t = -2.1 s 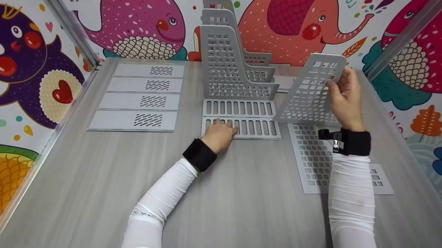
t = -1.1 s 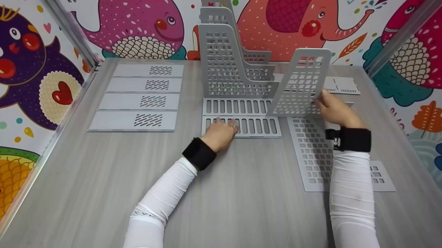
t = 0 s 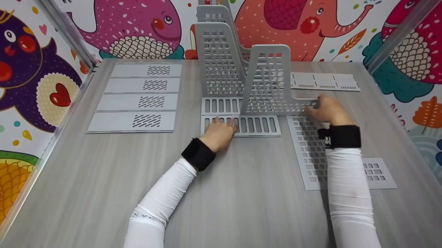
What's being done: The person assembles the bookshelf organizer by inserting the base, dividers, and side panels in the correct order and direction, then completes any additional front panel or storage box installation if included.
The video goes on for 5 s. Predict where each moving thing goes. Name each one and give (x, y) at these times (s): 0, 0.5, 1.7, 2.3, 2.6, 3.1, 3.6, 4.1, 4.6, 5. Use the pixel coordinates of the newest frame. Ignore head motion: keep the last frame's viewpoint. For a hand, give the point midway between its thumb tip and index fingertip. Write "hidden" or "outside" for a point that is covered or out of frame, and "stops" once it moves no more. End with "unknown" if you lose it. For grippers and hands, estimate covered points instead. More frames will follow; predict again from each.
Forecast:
gray L-shaped lattice divider: (268, 88) (268, 88) (223, 88) (223, 87) (222, 88) (219, 83) stops
gray L-shaped lattice side panel: (318, 161) (318, 161) (318, 161) (318, 161) (318, 161) (318, 161) (313, 159) (299, 131) (300, 112) (302, 111)
gray slotted organizer base with dividers: (238, 90) (238, 90) (238, 90) (238, 90) (238, 90) (244, 77) stops
left hand: (232, 131) (232, 132) (231, 133) (232, 132) (233, 133) (227, 127) (209, 133) stops
right hand: (311, 109) (306, 114) (275, 114) (275, 125) (276, 124) (304, 129) (307, 130) (321, 93) (327, 79) (329, 79)

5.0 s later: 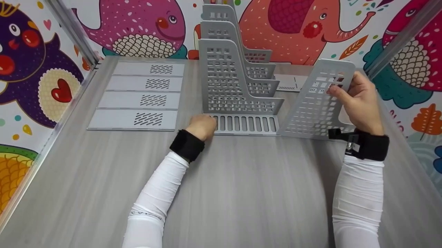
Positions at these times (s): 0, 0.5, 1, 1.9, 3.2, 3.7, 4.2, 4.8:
gray L-shaped lattice side panel: (318, 107) (320, 109) (319, 110) (287, 107) (257, 108) (249, 107) (229, 107) (225, 106)
left hand: (210, 132) (208, 134) (207, 134) (211, 135) (203, 125) (203, 131) (198, 132) (195, 134)
right hand: (332, 83) (332, 88) (331, 92) (290, 121) (288, 130) (280, 131) (268, 131) (263, 130)

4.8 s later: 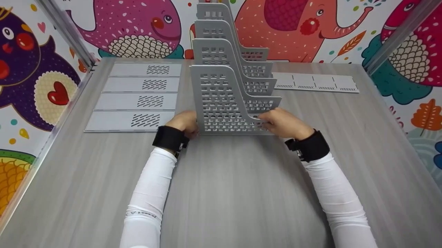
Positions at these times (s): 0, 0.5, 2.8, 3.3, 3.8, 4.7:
gray L-shaped lattice divider: (215, 58) (215, 58) (230, 109) (221, 111) (222, 122) (274, 137)
gray L-shaped lattice side panel: (222, 106) (222, 107) (234, 152) (225, 154) (229, 159) (280, 170)
gray slotted organizer base with dividers: (249, 76) (249, 76) (260, 104) (264, 108) (277, 105) (320, 102)
left hand: (193, 134) (193, 134) (207, 128) (210, 114) (181, 98) (198, 119)
right hand: (261, 129) (279, 105) (285, 126) (291, 123) (308, 104) (338, 77)

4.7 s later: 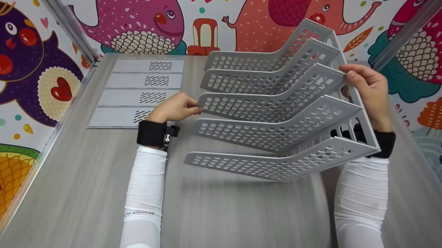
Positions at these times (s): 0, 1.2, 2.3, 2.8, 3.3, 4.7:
gray L-shaped lattice divider: (278, 135) (288, 142) (297, 140) (311, 138) (322, 133) (324, 127)
gray L-shaped lattice side panel: (283, 168) (292, 176) (303, 173) (318, 172) (329, 164) (331, 156)
gray slotted organizer base with dividers: (325, 100) (330, 102) (337, 99) (351, 97) (362, 88) (364, 81)
gray four-section back panel: (140, 91) (140, 91) (140, 91) (140, 91) (140, 91) (186, 114)
left hand: (201, 116) (213, 130) (223, 121) (220, 116) (163, 114) (213, 135)
right hand: (344, 74) (346, 68) (341, 56) (355, 55) (365, 48) (357, 52)

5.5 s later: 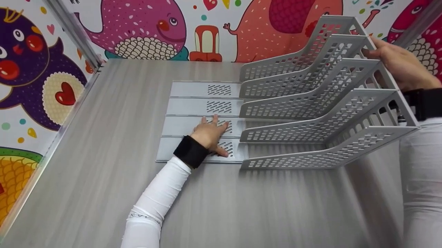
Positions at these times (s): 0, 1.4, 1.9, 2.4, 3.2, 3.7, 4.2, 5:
gray L-shaped lattice divider: (327, 127) (320, 121) stops
gray L-shaped lattice side panel: (333, 157) (327, 149) (321, 151) (321, 151) (328, 150) stops
gray slotted organizer base with dividers: (366, 84) (357, 77) stops

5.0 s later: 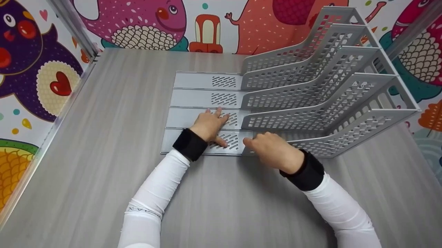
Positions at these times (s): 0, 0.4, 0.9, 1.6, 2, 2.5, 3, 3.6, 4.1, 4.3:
gray L-shaped lattice divider: (323, 116) (323, 116) (323, 116) (330, 115) (329, 115) (328, 115) (335, 110) stops
gray L-shaped lattice side panel: (329, 146) (329, 146) (302, 148) stops
right hand: (257, 152) (257, 152) (250, 119) (253, 123) (254, 124) (254, 126) (254, 98) (262, 91) stops

